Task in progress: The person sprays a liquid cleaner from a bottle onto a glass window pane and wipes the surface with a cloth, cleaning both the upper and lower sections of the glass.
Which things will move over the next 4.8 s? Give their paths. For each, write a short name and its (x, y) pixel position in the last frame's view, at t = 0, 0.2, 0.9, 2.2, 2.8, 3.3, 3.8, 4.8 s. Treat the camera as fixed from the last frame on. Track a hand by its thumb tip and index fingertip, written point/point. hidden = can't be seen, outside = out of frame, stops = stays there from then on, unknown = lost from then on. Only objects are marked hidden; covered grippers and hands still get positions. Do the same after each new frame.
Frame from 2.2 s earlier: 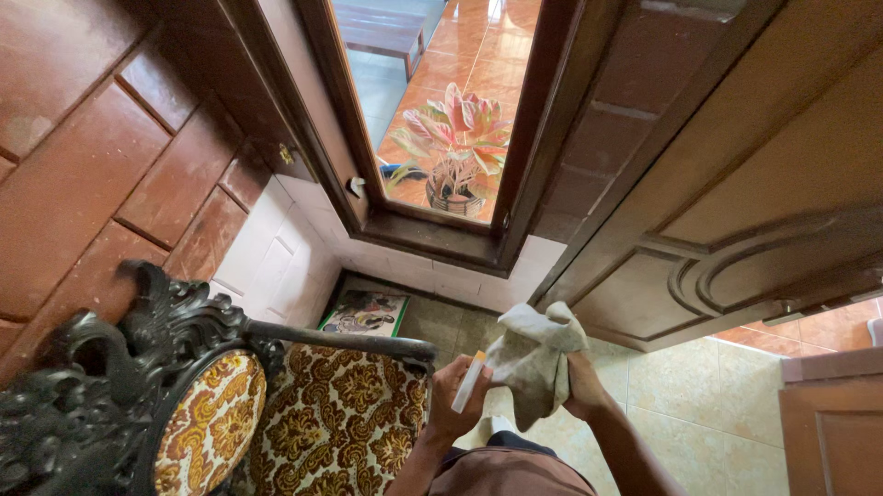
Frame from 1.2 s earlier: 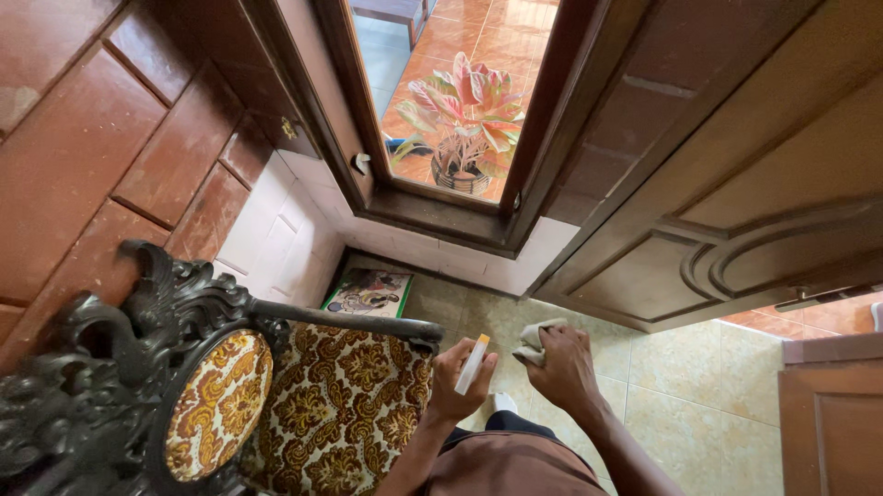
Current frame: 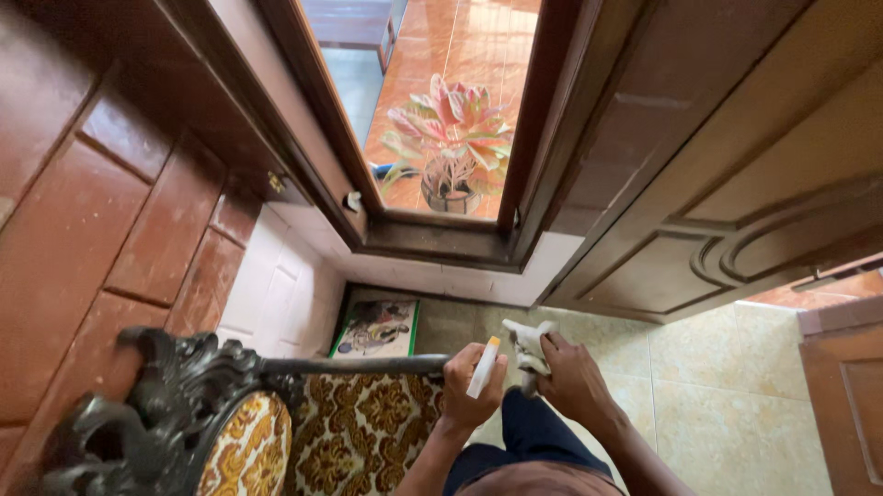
spray bottle with orange nozzle: (483, 371) (477, 305) (467, 39) outside outside outside outside outside
pale grey cleaning cloth: (528, 350) (523, 332) (517, 124) (439, 51) outside outside outside outside
left hand: (500, 353)/(495, 355) (495, 286)/(492, 288) (482, 12)/(472, 27) outside outside outside outside outside
right hand: (541, 371)/(541, 347) (542, 325)/(536, 297) (528, 114)/(517, 104) (443, 51)/(444, 35) outside outside outside outside

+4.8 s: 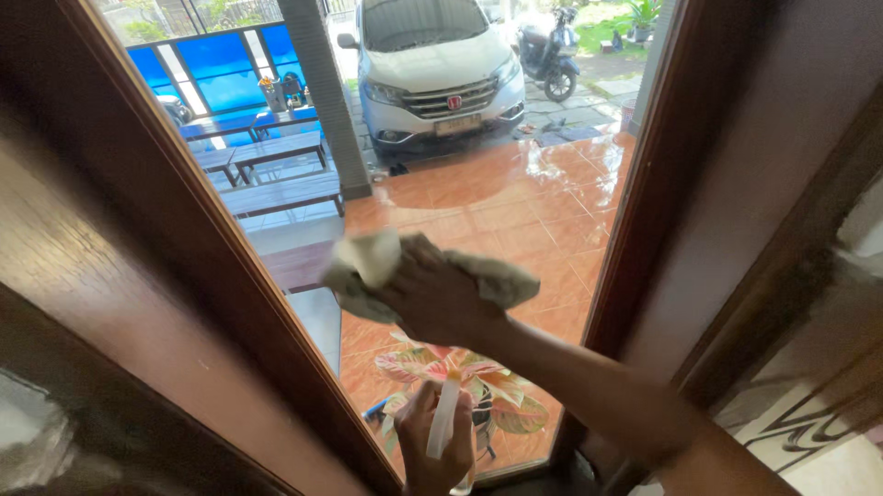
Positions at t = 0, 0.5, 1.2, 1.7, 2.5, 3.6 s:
spray bottle with orange nozzle: (443, 420) (420, 431) (412, 359) (416, 357) (408, 343) (397, 333)
pale grey cleaning cloth: (414, 276) (480, 291) (372, 135) (505, 294) (411, 201) (467, 181)
left hand: (464, 398)/(459, 405) (443, 401)/(438, 403) (430, 355)/(427, 347) (436, 340)/(432, 326) (429, 317)/(430, 311) (416, 312)/(421, 307)
right hand: (399, 304)/(375, 270) (471, 320)/(481, 303) (342, 200)/(315, 113) (487, 312)/(497, 300) (388, 232)/(344, 169) (461, 201)/(456, 165)

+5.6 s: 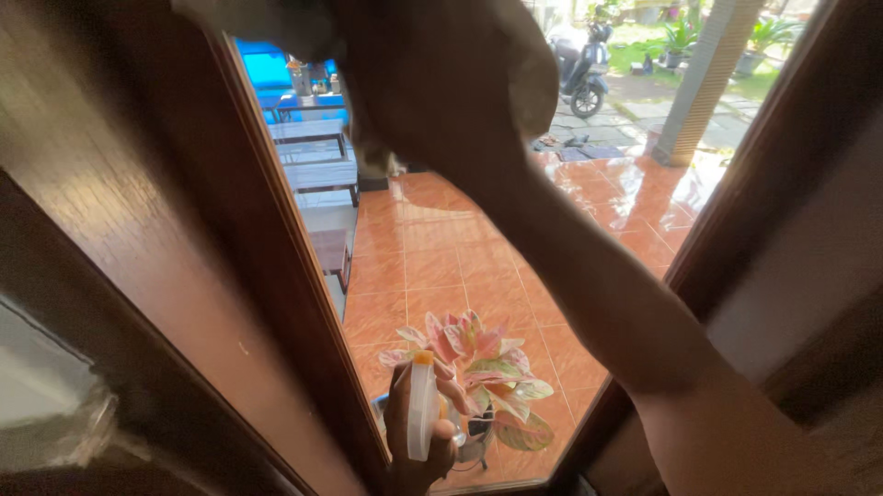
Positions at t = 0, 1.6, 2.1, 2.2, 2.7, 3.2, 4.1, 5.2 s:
spray bottle with orange nozzle: (421, 411) (422, 434) (456, 424) (466, 419) (513, 413) (561, 410) (502, 423) (409, 485)
pale grey cleaning cloth: (400, 62) hidden (504, 331) (560, 244) (606, 253) (613, 229) (611, 299) (364, 347)
left hand: (446, 432)/(426, 355) (448, 446)/(433, 387) (484, 439)/(465, 377) (496, 432)/(475, 373) (544, 430)/(519, 371) (592, 423)/(565, 369) (524, 431)/(508, 394) (430, 485)/(425, 446)

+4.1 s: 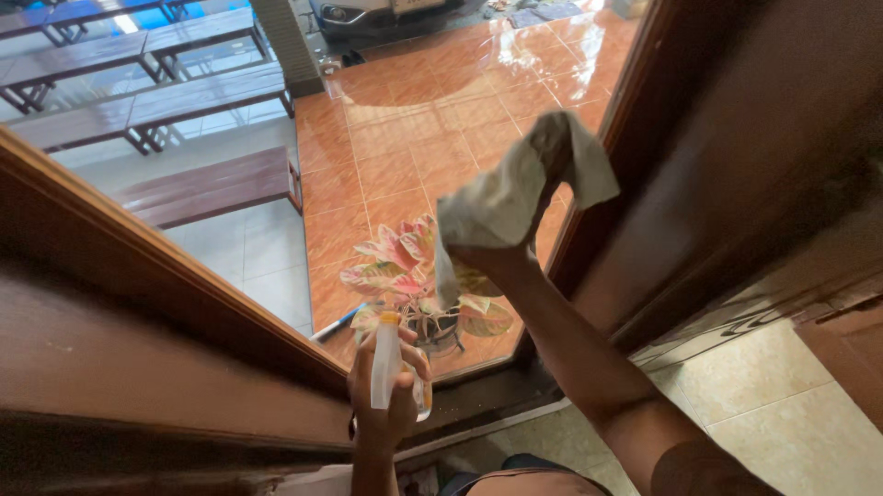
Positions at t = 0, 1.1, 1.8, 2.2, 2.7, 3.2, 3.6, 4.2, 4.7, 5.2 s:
spray bottle with orange nozzle: (386, 365) (286, 452) (404, 381) (397, 385) (371, 392) (366, 402) (370, 401) (384, 393) (427, 373) (443, 376)
pale grey cleaning cloth: (513, 196) (232, 301) (530, 325) (490, 281) (467, 307) (409, 308) (475, 295) (484, 306) (506, 141) (504, 319)
left hand: (405, 373)/(400, 328) (300, 452)/(311, 401) (420, 374)/(418, 359) (412, 386)/(407, 357) (387, 394)/(386, 368) (377, 401)/(381, 375) (385, 399)/(384, 377) (400, 395)/(397, 370) (449, 378)/(439, 347) (464, 379)/(452, 350)
right hand: (457, 201)/(476, 165) (271, 304)/(243, 277) (505, 358)/(526, 309) (464, 317)/(501, 258) (447, 324)/(475, 278) (385, 318)/(390, 297) (459, 306)/(477, 272) (463, 310)/(482, 304) (480, 191)/(521, 151) (491, 327)/(503, 298)

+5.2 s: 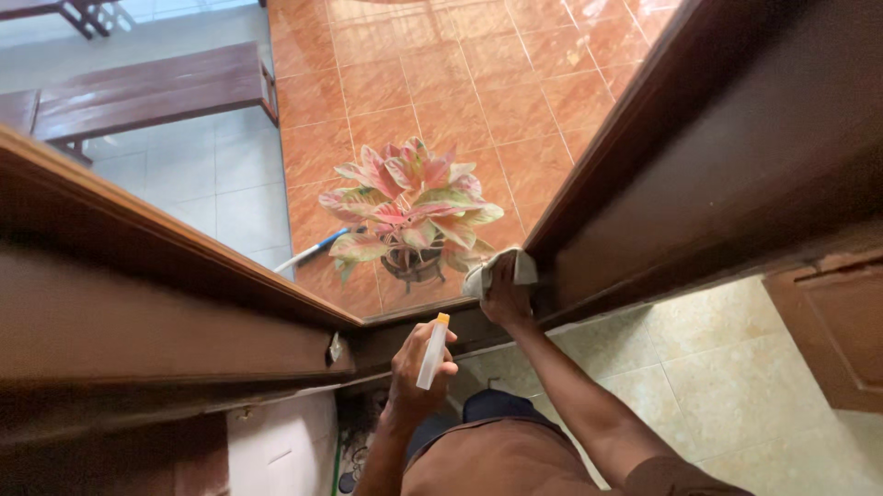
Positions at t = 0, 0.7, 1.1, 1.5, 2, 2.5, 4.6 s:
spray bottle with orange nozzle: (432, 355) (408, 400) (394, 415) (395, 414) (376, 448) (358, 407) (389, 385)
pale grey cleaning cloth: (498, 271) (445, 292) (494, 194) (328, 278) (397, 266) (332, 290) (457, 257)
left hand: (457, 363)/(443, 323) (429, 403)/(418, 364) (415, 420)/(399, 377) (412, 417)/(402, 379) (387, 452)/(378, 408) (364, 414)/(372, 383) (394, 388)/(401, 367)
right hand: (483, 279)/(499, 249) (434, 304)/(425, 274) (463, 192)/(504, 154) (359, 264)/(336, 257) (405, 270)/(402, 254) (349, 305)/(318, 294) (459, 263)/(467, 231)

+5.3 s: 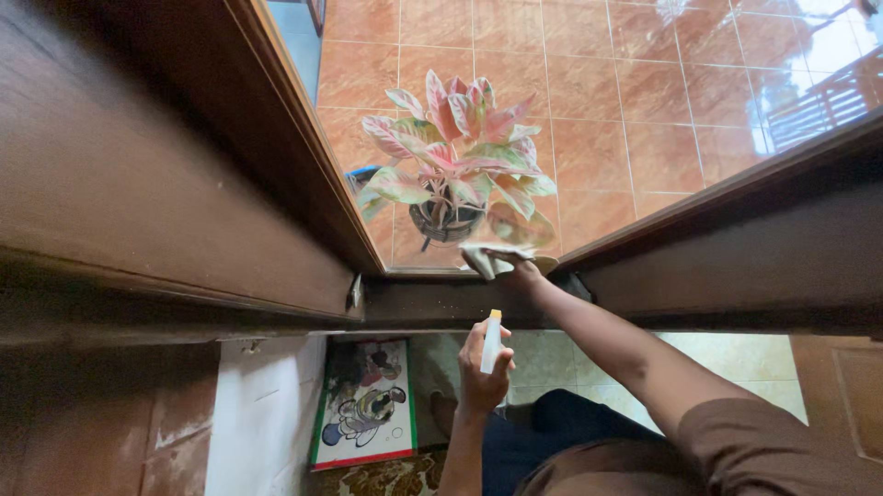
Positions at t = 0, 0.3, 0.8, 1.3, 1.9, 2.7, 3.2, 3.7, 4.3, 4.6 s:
spray bottle with orange nozzle: (491, 344) (488, 348) (519, 315) (526, 321) (479, 342) (427, 335) (436, 323) (427, 313) (450, 315) (501, 310)
pale grey cleaning cloth: (498, 258) (498, 258) (759, 129) (542, 252) (510, 260) (431, 266) (511, 183) (425, 205) (480, 244) (775, 99)
left hand: (507, 350)/(504, 329) (505, 352)/(501, 332) (540, 317)/(535, 301) (546, 324)/(535, 307) (495, 342)/(491, 329) (438, 334)/(439, 320) (452, 324)/(446, 303) (444, 316)/(443, 301) (469, 319)/(460, 297) (530, 315)/(510, 285)
right hand: (488, 268)/(479, 245) (499, 275)/(482, 255) (752, 113)/outside (519, 256)/(520, 239) (525, 275)/(524, 269) (431, 287)/(431, 283) (485, 201)/(489, 179) (417, 229)/(406, 213) (485, 263)/(471, 252) (681, 65)/(700, 31)

